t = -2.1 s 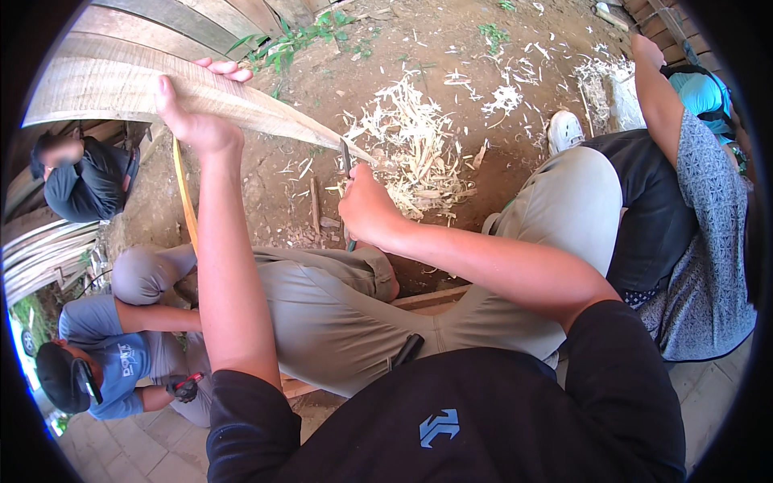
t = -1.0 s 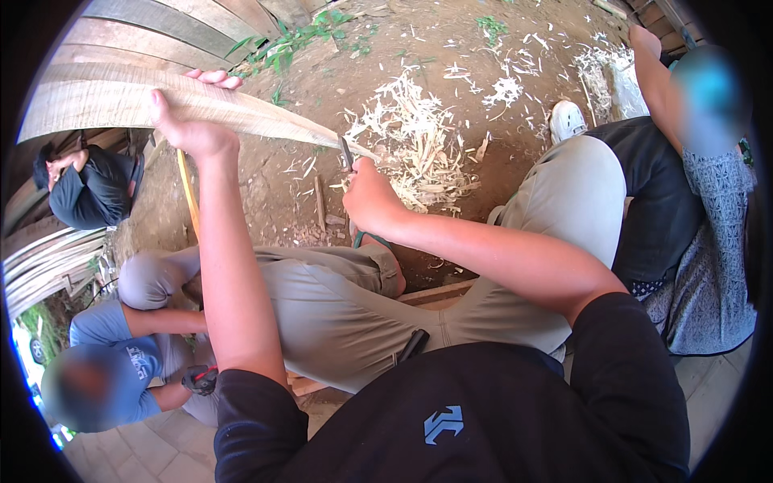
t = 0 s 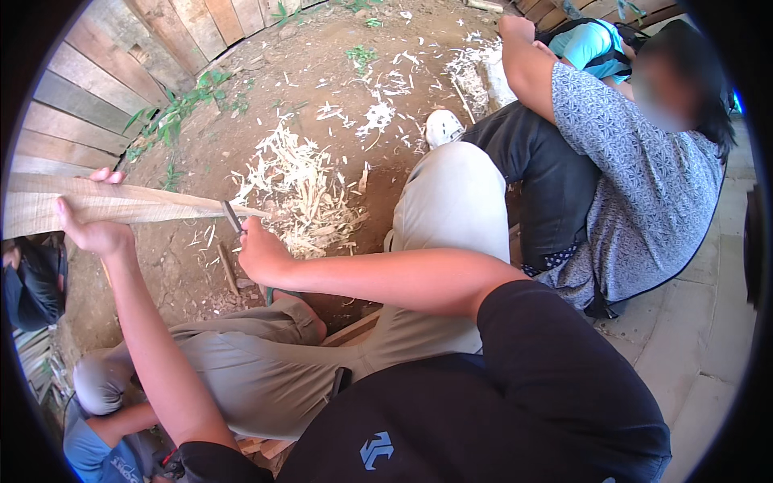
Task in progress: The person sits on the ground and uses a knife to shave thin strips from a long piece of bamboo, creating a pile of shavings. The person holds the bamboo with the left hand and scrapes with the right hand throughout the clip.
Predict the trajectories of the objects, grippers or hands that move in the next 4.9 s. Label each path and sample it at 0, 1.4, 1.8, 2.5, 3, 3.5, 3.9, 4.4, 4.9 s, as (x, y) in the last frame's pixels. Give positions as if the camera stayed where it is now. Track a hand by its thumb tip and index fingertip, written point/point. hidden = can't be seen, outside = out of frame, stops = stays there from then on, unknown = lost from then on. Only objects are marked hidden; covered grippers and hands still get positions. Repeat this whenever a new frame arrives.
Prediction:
long pale wooden slat: (97, 203) (92, 199) (93, 196) (93, 183) (97, 178) (100, 180) (100, 182) (95, 186) (99, 190)
small knife: (237, 226) (235, 224) (238, 224) (228, 219) (233, 220) (226, 220) stops
left hand: (61, 205)/(86, 169) (59, 195)/(87, 166) (59, 191)/(80, 156) (62, 191)/(72, 156) (67, 175)/(70, 163) (71, 171)/(82, 151) (71, 172)/(79, 165) (68, 179)/(78, 164) (71, 180)/(79, 165)
right hand: (244, 241)/(247, 229) (244, 240)/(243, 229) (243, 237)/(243, 225) (236, 234)/(235, 221) (238, 234)/(236, 221) (234, 236)/(233, 223) (233, 236)/(231, 224) (227, 240)/(224, 227) (231, 235)/(229, 224)

